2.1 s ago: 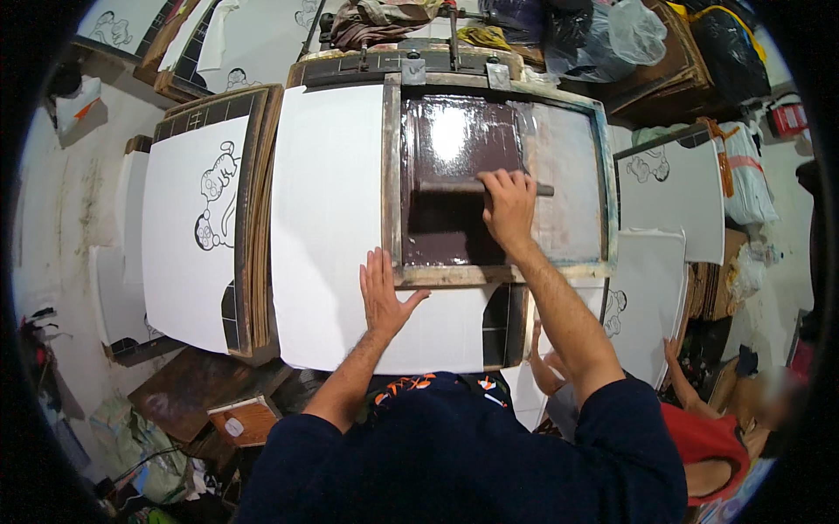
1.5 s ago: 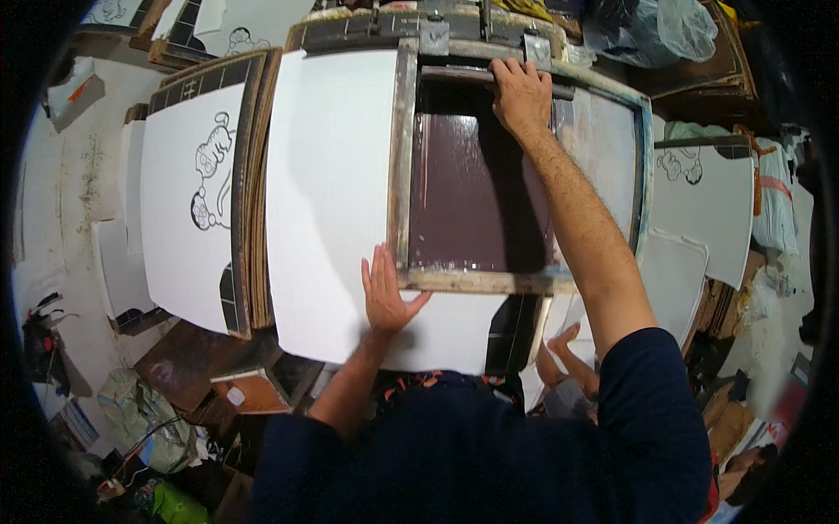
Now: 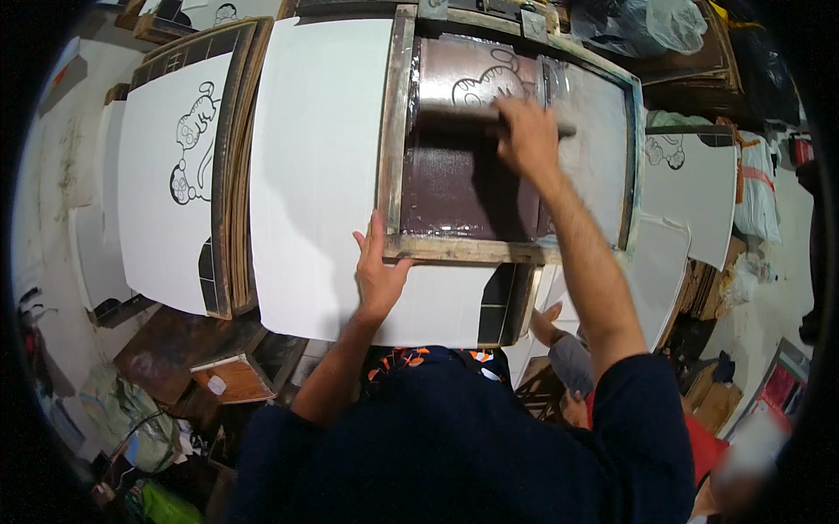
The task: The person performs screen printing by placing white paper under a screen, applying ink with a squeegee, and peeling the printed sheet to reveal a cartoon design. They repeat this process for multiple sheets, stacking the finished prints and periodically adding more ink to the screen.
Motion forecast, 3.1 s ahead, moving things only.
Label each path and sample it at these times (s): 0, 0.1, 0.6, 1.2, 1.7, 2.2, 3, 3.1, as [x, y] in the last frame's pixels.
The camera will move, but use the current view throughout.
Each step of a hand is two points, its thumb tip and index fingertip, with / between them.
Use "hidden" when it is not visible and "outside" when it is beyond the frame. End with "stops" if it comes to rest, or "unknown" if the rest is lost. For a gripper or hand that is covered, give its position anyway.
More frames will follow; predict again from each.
ink-stained squeegee: [493, 122] [493, 62] [498, 170] hidden hidden hidden hidden hidden
wooden screen printing frame: [511, 141] [510, 140] [517, 138] outside outside outside outside outside
board with white cartoon-printed sheet: [177, 177] [177, 177] [177, 177] [177, 177] [180, 184] [296, 215] [395, 169] [395, 170]
left hand: [408, 256]/[374, 209] [406, 259]/[372, 213] [412, 249]/[377, 201] [253, 208]/[227, 189] [235, 261]/[235, 227] [426, 293]/[429, 264] [281, 253]/[261, 254] [282, 256]/[261, 257]
right hand: [500, 133]/[493, 103] [499, 73]/[496, 46] [510, 193]/[506, 159] unknown

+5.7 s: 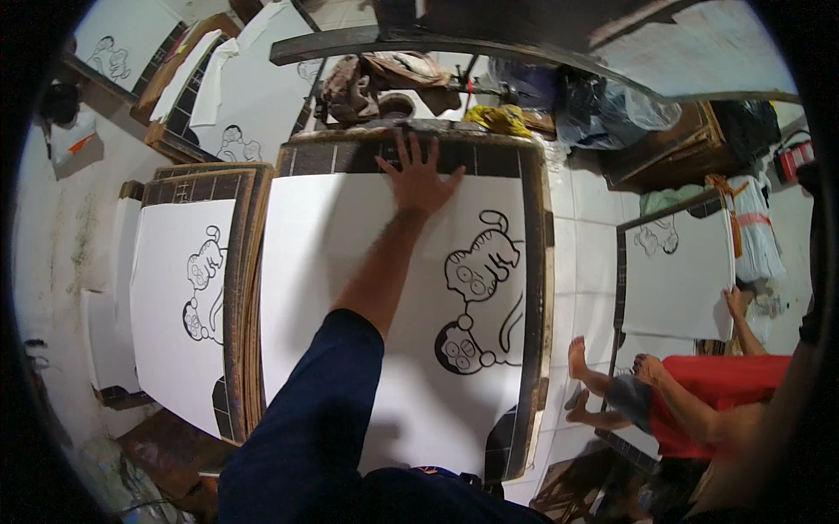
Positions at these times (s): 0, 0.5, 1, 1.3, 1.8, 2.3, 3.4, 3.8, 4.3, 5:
ink-stained squeegee: hidden hidden hidden [500, 402] [486, 240] [482, 243] [476, 390] [485, 370] [485, 221] [493, 396]
wooden screen printing frame: hidden hidden [740, 328] [529, 330] [512, 298] [510, 297] [511, 302] [512, 310] [506, 306] [514, 318]
board with white cartoon-printed sheet: [404, 308] [401, 312] [379, 351] stops
left hand: [459, 171]/[433, 138] [531, 417]/[533, 378] [512, 435]/[491, 375] [390, 399]/[427, 384] [429, 412]/[378, 376] [425, 412]/[380, 381] [425, 403]/[383, 371] [423, 405]/[378, 369] [418, 412]/[375, 375] [424, 413]/[382, 372]

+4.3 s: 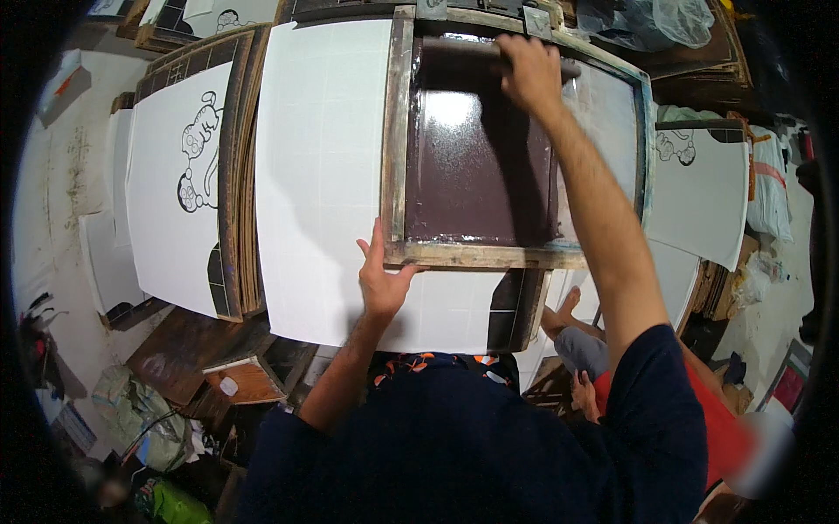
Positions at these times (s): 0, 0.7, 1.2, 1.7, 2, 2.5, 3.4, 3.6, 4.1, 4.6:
ink-stained squeegee: [498, 59] [503, 234] hidden hidden hidden hidden hidden hidden [678, 38] [496, 196]
wooden screen printing frame: [519, 144] [529, 147] outside outside outside outside hidden hidden [639, 142] [531, 147]
board with white cartoon-printed sheet: [181, 183] [181, 183] [181, 183] [185, 197] [191, 188] [359, 206] [404, 176] [408, 168] [380, 191] [380, 191]
left hand: [420, 262]/[376, 216] [426, 258]/[383, 208] [256, 200]/[237, 185] [246, 284]/[235, 259] [268, 242]/[269, 201] [330, 277]/[301, 255] [296, 268]/[274, 265] [298, 259]/[269, 257] [317, 230]/[370, 164] [390, 238]/[380, 234]
right hand: [504, 67]/[501, 55] [499, 247]/[516, 217] unknown

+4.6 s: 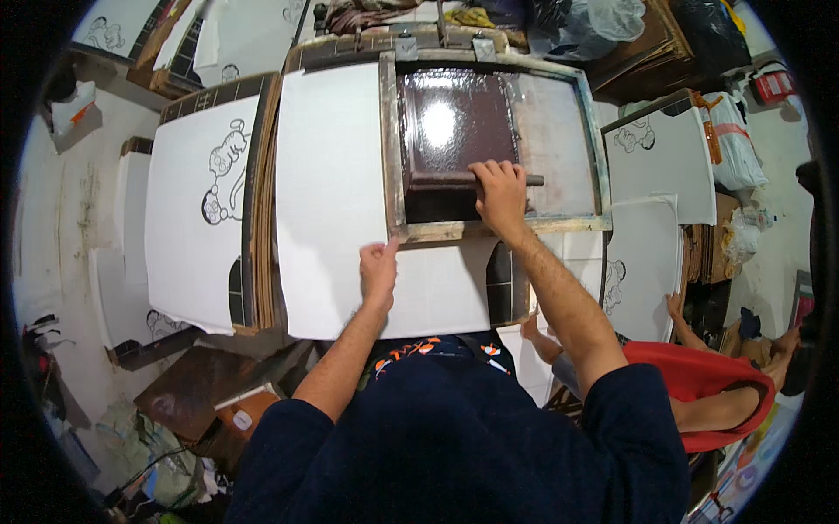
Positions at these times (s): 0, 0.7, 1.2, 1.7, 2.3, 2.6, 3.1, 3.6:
ink-stained squeegee: [475, 182] [472, 163] [458, 106] [453, 73] [473, 219] [470, 217] [472, 203] [455, 66]
left hand: [393, 236]/[383, 241] [428, 255]/[386, 216] [425, 261]/[385, 221] [424, 261]/[384, 221] [422, 252]/[386, 213] [420, 244]/[382, 207] [419, 248]/[380, 209] [417, 253]/[377, 215]
right hand: [482, 186]/[474, 170] [480, 169]/[473, 153] [466, 107]/[459, 97] [462, 78]/[454, 63] [482, 230]/[473, 212] [478, 224]/[471, 207] [481, 206]/[474, 190] [461, 79]/[454, 60]

